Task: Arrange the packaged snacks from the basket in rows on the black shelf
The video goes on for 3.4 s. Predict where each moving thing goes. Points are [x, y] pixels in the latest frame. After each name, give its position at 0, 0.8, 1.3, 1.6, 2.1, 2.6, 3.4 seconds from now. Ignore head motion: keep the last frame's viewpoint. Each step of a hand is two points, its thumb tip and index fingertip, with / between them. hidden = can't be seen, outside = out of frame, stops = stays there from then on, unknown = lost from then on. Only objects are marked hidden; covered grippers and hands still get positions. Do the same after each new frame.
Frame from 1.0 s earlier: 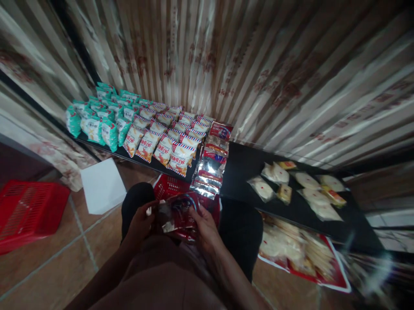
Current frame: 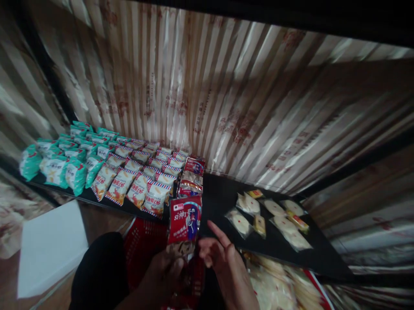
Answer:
red and silver snack packet: [184, 228] [201, 171] [196, 167] [196, 167] [195, 169] [193, 172] [193, 169]
left hand: [183, 259]/[188, 252] [199, 181]/[189, 171] [191, 173]/[189, 167] [191, 174]/[188, 167] [186, 189]/[183, 181] [186, 191]/[181, 184] [185, 198]/[179, 190]
right hand: [227, 243]/[210, 224] [208, 168]/[209, 169] [202, 163]/[204, 161] [203, 163]/[203, 162] [202, 174]/[201, 172] [196, 181]/[200, 179] [184, 178]/[187, 170]

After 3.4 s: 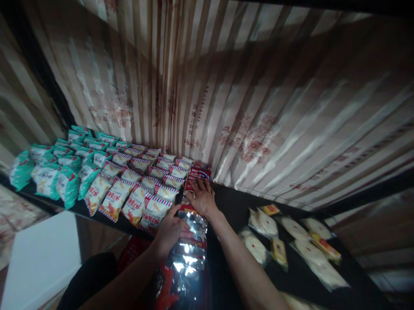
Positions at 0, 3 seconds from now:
left hand: [188, 219]/[180, 206] outside
right hand: [186, 191]/[190, 181] [180, 309]/[177, 295]

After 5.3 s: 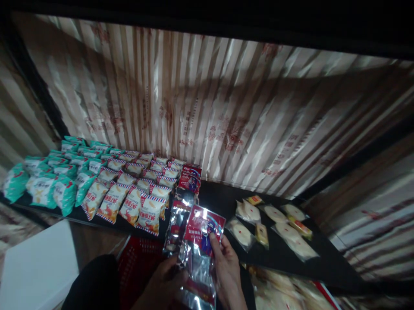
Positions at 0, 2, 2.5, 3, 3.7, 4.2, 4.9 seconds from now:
red and silver snack packet: [201, 250] [196, 164] [206, 160] [212, 161] [198, 160] stops
left hand: [185, 269]/[188, 261] [197, 186]/[195, 181] stops
right hand: [211, 233]/[208, 231] [198, 166]/[198, 166] [208, 162]/[209, 163] [212, 164]/[212, 164] [200, 166]/[200, 166] unknown

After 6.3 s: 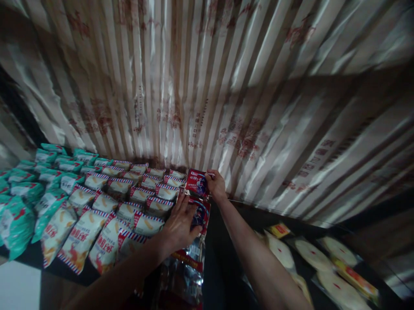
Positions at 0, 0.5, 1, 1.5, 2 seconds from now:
right hand: [207, 174]/[206, 172] [200, 179]/[201, 173] [189, 186]/[188, 182] [209, 200]/[210, 196] [207, 207]/[205, 205]

